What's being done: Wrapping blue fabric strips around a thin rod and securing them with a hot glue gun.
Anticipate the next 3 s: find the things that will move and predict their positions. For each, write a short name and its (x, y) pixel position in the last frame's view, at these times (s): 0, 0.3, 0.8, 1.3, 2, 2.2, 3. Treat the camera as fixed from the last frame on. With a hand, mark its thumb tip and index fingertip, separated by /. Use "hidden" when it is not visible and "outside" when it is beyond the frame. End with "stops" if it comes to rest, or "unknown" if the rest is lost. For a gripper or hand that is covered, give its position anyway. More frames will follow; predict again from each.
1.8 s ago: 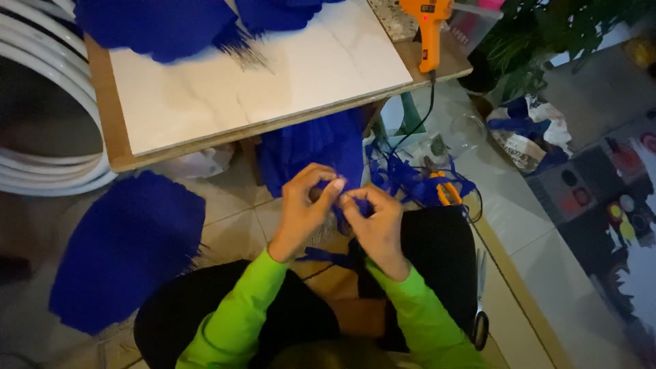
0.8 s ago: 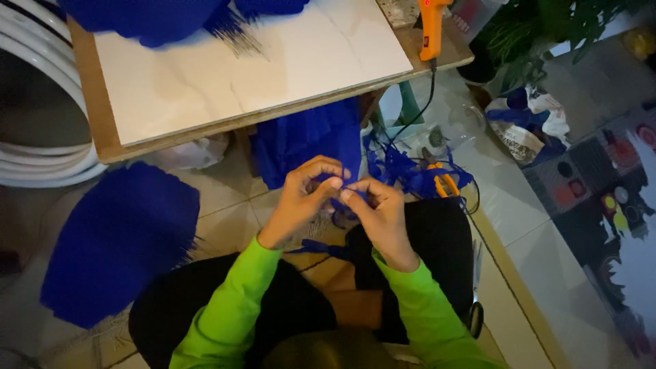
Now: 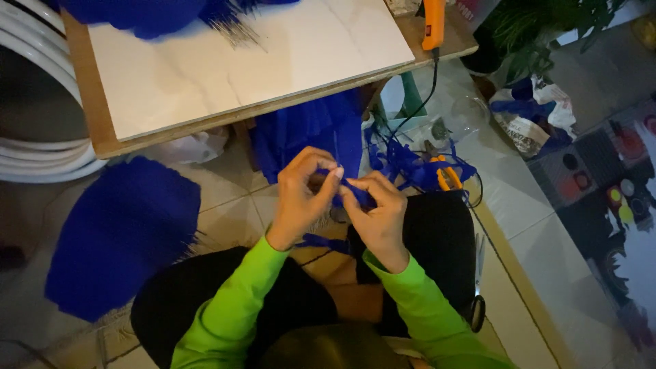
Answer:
left hand: (340, 167)/(335, 169) (344, 176)/(344, 182) (341, 172)/(336, 178) (341, 175)/(344, 180) (346, 172)/(340, 172) (344, 178)/(348, 184) (343, 175)/(349, 171)
right hand: (343, 187)/(344, 181) (345, 189)/(346, 195) (347, 193)/(345, 189) (342, 188)/(344, 194) (349, 188)/(348, 187) (347, 192)/(349, 196) (344, 189)/(343, 193)

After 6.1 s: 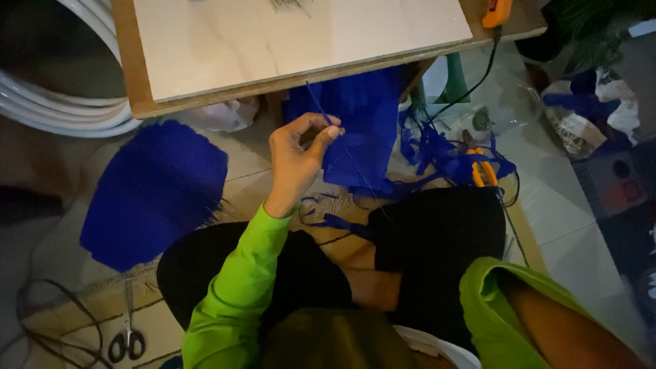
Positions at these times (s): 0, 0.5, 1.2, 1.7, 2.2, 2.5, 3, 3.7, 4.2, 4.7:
thin wire rod: (347, 152) (338, 155) (337, 141) (334, 146) (348, 159) stops
orange hot glue gun: (498, 10) (498, 10) outside (467, 133) (406, 183) (399, 183) (393, 183) (397, 189) stops
left hand: (338, 125)/(338, 125) (335, 129)/(333, 133) (326, 125)/(326, 121) (323, 120)/(320, 123) (338, 130)/(337, 123) stops
right hand: outside/(587, 299) outside outside (463, 144)/(460, 164) (402, 189)/(405, 214) (401, 192)/(407, 215) (399, 191)/(409, 216) (412, 196)/(410, 207) (411, 197)/(408, 204) (410, 203)/(420, 211)

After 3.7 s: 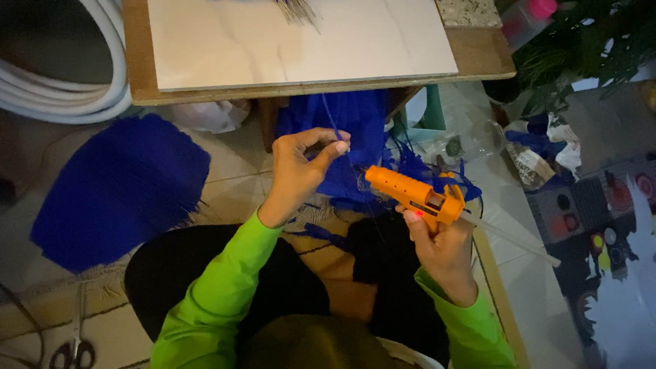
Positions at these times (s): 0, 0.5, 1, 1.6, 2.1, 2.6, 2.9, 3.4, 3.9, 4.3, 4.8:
thin wire rod: (353, 168) (351, 168) (351, 166) (345, 164) (343, 158) (346, 167) (344, 167) (361, 162) stops
orange hot glue gun: (418, 197) (418, 197) (418, 199) (503, 130) outside outside stops
left hand: (345, 142)/(346, 138) (345, 142)/(345, 139) (346, 142)/(346, 139) (341, 140)/(342, 138) (337, 139)/(338, 134) (338, 136)/(340, 138) (340, 143)/(336, 152) (349, 144)/(339, 146) (357, 149)/(340, 154) (356, 153)/(346, 154) (357, 147)/(349, 151)
right hand: (409, 208)/(406, 218) (408, 209)/(404, 215) (406, 215)/(412, 223) (484, 143)/(478, 137) (474, 15)/(480, 18) (444, 87)/(437, 77) (372, 147)/(343, 142) (367, 158)/(362, 157) (374, 163)/(364, 164) (370, 165)/(362, 169) (369, 167)/(359, 171)

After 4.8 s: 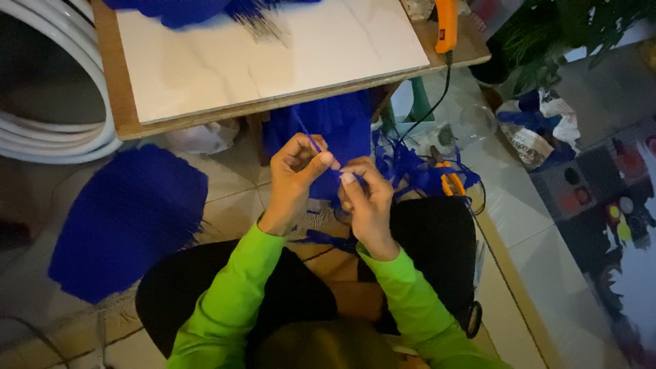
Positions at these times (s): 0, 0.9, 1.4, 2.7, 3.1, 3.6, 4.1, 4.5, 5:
blue fabric strip: hidden (338, 206) (341, 207) (361, 180) (340, 193) (347, 178) (348, 191) (345, 184) (349, 184)
left hand: (333, 154)/(326, 159) (334, 157)/(322, 166) (339, 165)/(334, 171) (330, 161)/(327, 167) (333, 162)/(328, 162) (332, 161)/(329, 162) (334, 161)/(328, 166) (333, 166)/(336, 170) (336, 162)/(331, 164)
right hand: (349, 171)/(341, 176) (339, 179)/(337, 172) (352, 174)/(344, 175) (388, 177)/(387, 177) (383, 167)/(366, 154) (337, 179)/(338, 174) (334, 181)/(335, 180) (338, 184)/(338, 184) (340, 185)/(342, 179)

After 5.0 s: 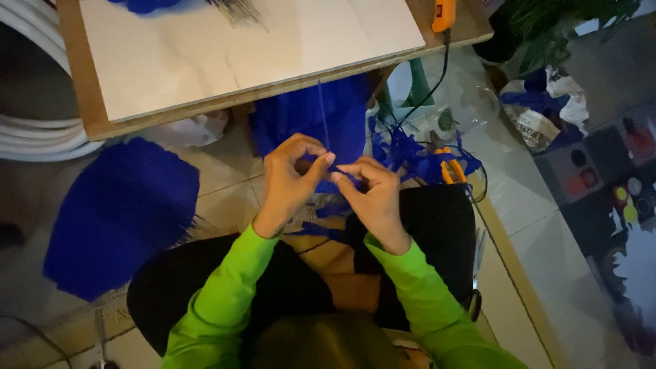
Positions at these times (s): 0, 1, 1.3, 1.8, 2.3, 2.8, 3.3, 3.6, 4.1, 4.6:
blue fabric strip: (344, 175) (349, 179) (341, 174) (354, 182) (338, 176) (353, 183) (343, 176) (355, 179) (342, 175) (357, 181)
left hand: (328, 153)/(323, 155) (335, 155)/(331, 159) (332, 157)/(334, 164) (338, 154)/(328, 160) (334, 160)/(332, 167) (339, 156)/(330, 162) (339, 159)/(337, 163) (343, 157)/(334, 161) (336, 158)/(336, 170) (341, 159)/(335, 160)
right hand: (334, 178)/(335, 171) (338, 172)/(339, 173) (338, 176)/(336, 180) (337, 175)/(340, 172) (346, 176)/(341, 179) (339, 175)/(341, 172) (348, 176)/(343, 178) (346, 175)/(344, 172) (350, 176)/(347, 181) (344, 177)/(348, 176)

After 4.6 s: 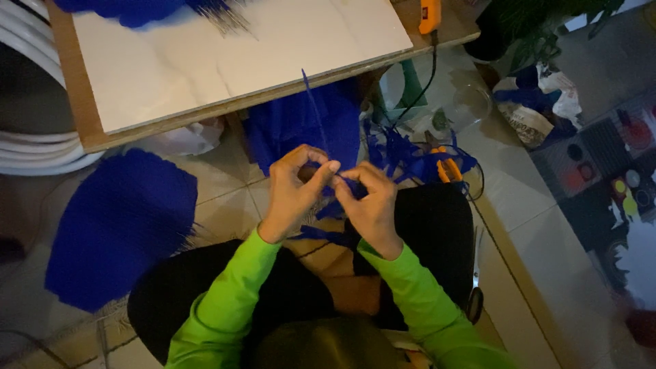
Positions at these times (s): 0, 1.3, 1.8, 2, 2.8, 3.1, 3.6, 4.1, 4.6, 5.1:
blue fabric strip: (348, 182) (338, 176) (351, 183) (335, 178) (345, 181) (337, 183) (350, 188) (338, 184) (340, 183) (349, 183)
left hand: (332, 162)/(327, 163) (331, 160)/(330, 166) (337, 166)/(337, 172) (331, 162)/(331, 170) (330, 162)/(328, 170) (330, 163)/(331, 173) (335, 162)/(328, 166) (336, 168)/(333, 169) stops

